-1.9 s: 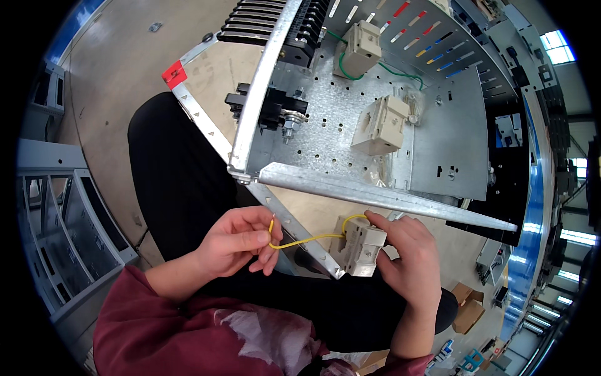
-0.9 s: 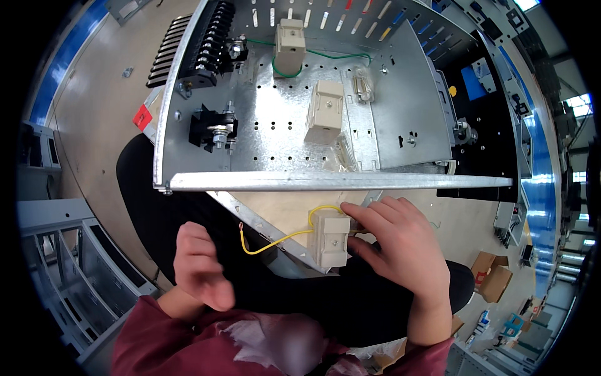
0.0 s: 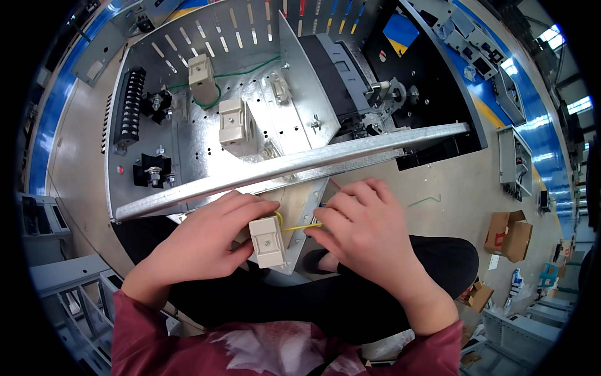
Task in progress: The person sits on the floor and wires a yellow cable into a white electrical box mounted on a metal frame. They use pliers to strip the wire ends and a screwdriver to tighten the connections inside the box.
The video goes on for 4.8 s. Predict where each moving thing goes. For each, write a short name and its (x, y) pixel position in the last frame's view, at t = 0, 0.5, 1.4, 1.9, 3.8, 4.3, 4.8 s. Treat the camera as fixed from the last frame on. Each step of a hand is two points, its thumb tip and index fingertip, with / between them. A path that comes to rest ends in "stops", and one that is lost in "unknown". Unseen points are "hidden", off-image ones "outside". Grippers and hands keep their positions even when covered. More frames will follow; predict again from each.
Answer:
white electrical box (current transformer): (267, 242) (267, 243) (297, 243) (299, 245) (271, 248) stops
yellow wire: (285, 228) (286, 229) (278, 221) (272, 217) (284, 228) (297, 230) (295, 229)
left hand: (251, 248)/(275, 207) (251, 247)/(275, 213) (257, 244)/(261, 224) (251, 243)/(248, 225) (255, 250)/(266, 216) stops
right hand: (317, 231)/(331, 221) (314, 230)/(326, 226) (308, 231)/(291, 215) (317, 235)/(307, 227) (310, 234)/(306, 228) (349, 228)/(348, 188) (338, 222)/(336, 214)

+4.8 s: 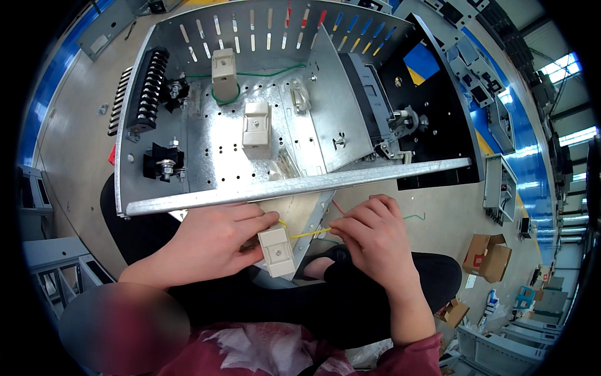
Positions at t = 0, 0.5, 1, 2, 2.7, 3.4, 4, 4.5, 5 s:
white electrical box (current transformer): (276, 251) (278, 249) (276, 248) (279, 250) (279, 250) (292, 248) (286, 248) (285, 245) (286, 242)
yellow wire: (297, 236) (302, 235) (299, 232) (258, 245) (258, 245) (244, 247) (245, 247) (246, 245) (234, 241)
left hand: (258, 251)/(273, 220) (258, 248)/(275, 217) (258, 246)/(275, 219) (218, 323)/(204, 309) (197, 254)/(212, 271) (227, 265)/(238, 262) (240, 273)/(265, 246) (241, 267)/(264, 249) (223, 254)/(227, 262)
right hand: (340, 233)/(339, 225) (360, 233)/(362, 211) (360, 221)/(365, 218) (322, 323)/(322, 317) (305, 318)/(284, 303) (305, 267)/(303, 216) (302, 264)/(291, 216) (306, 262)/(292, 214) (301, 264)/(296, 212)

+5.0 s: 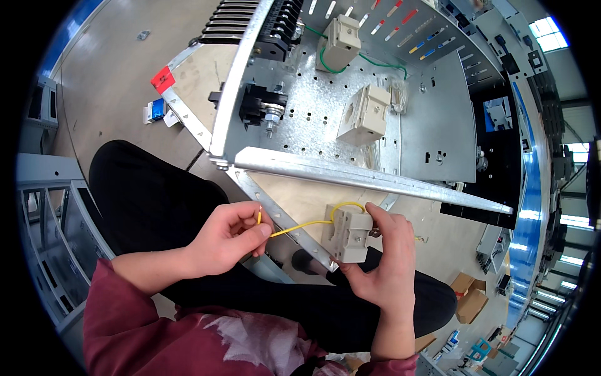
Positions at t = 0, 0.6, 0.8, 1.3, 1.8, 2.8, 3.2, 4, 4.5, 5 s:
white electrical box (current transformer): (349, 234) (337, 228) (337, 225) (339, 226) (341, 222) (345, 221) (345, 214) (344, 219) (348, 231) (356, 231)
left hand: (270, 229)/(270, 238) (272, 226)/(261, 239) (275, 225)/(264, 236) (280, 243)/(270, 250) (287, 236)/(286, 249) (288, 247)/(283, 257) (281, 230)/(278, 249) (281, 232)/(271, 252) (273, 230)/(265, 246) (268, 241)/(262, 249)
right hand: (346, 257)/(368, 207) (332, 233)/(339, 211) (332, 227)/(338, 212) (333, 228)/(338, 211) (333, 225)/(336, 220) (335, 229)/(332, 217) (337, 232)/(327, 219) (334, 226)/(334, 212) (334, 242)/(353, 188) (336, 249)/(374, 194)

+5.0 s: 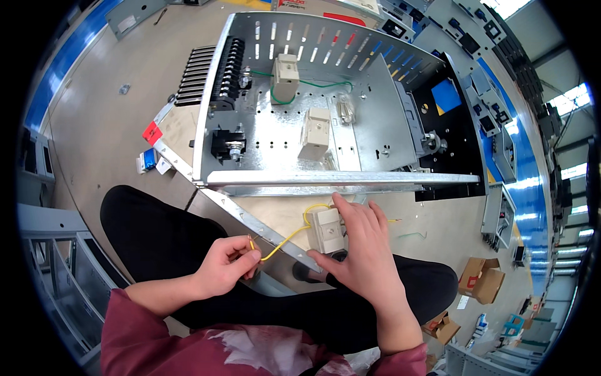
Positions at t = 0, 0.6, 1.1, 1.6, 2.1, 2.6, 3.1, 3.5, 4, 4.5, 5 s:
white electrical box (current transformer): (326, 230) (325, 226) (325, 226) (325, 226) (325, 226) (325, 226) (325, 226) (325, 226) (342, 239) (369, 360) (340, 290)
yellow wire: (299, 230) (296, 225) (294, 226) (295, 222) (298, 223) (298, 223) (298, 223) (298, 223) (321, 241) (346, 358) (303, 301)
left hand: (258, 255)/(255, 263) (248, 247)/(245, 255) (245, 242)/(240, 250) (244, 240)/(239, 247) (216, 208)/(212, 233) (208, 222)/(206, 244) (219, 249)/(218, 270) (239, 274)/(237, 296) (227, 278)/(233, 301) (293, 333)/(308, 312) (317, 333)/(325, 245)
right hand: (317, 251)/(336, 196) (365, 221)/(358, 213) (356, 224)/(342, 215) (348, 228)/(341, 215) (320, 283)/(338, 291) (279, 311)/(288, 310) (286, 315)/(297, 315) (311, 264)/(341, 243) (330, 243)/(348, 217) (383, 350)/(374, 335) (443, 276)/(435, 221)

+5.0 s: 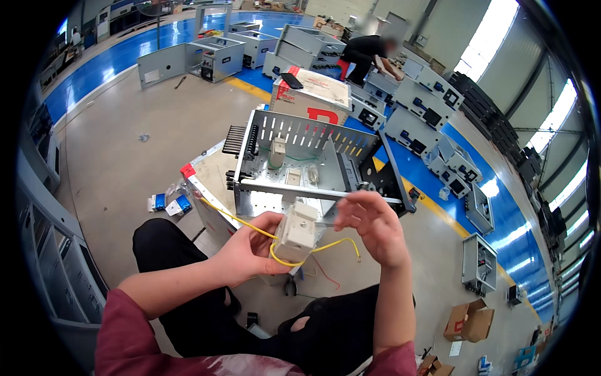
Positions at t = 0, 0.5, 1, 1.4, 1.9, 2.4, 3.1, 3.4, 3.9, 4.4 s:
white electrical box (current transformer): (297, 233) (277, 230) (293, 247) (294, 250) (296, 246) (291, 236) (282, 236) stops
yellow wire: (278, 246) (274, 255) (280, 261) (280, 261) (283, 257) (282, 251) (276, 246) (273, 241) stops
left hand: (285, 273)/(292, 224) (280, 265)/(278, 226) (293, 280)/(281, 239) (293, 284)/(282, 241) (292, 281)/(284, 241) (291, 274)/(280, 239) (280, 264)/(271, 234) (276, 265)/(259, 228) (216, 236)/(224, 240) (207, 236)/(212, 236)
right hand: (357, 232)/(341, 199) (332, 241)/(317, 227) (312, 253)/(300, 240) (310, 256)/(304, 249) (310, 252)/(307, 247) (311, 246)/(309, 242) (309, 241)/(299, 237) (314, 250)/(302, 241) (312, 281)/(301, 279) (298, 302)/(294, 295)

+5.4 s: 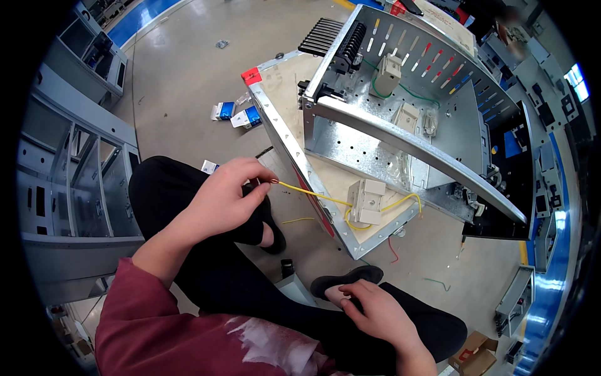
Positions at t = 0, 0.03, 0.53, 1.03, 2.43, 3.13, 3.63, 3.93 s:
white electrical box (current transformer): (366, 201) (366, 201) (366, 201) (366, 201) (366, 201) (366, 201) (421, 204) (422, 177)
yellow wire: (347, 206) (347, 206) (347, 206) (347, 206) (347, 206) (347, 206) (397, 200) (402, 177)
left hand: (267, 189)/(271, 182) (266, 188)/(270, 180) (272, 255)/(263, 242) (279, 270)/(270, 252) (263, 294)/(257, 279) (290, 194)/(302, 190) (356, 163)/(374, 167) (358, 127)/(372, 126)
right hand: (344, 305)/(344, 292) (344, 305)/(344, 292) (348, 289)/(356, 285) (374, 279)/(376, 281) (378, 281)/(377, 288) (361, 232)/(388, 173) (401, 223)/(436, 177) (406, 193)/(446, 155)

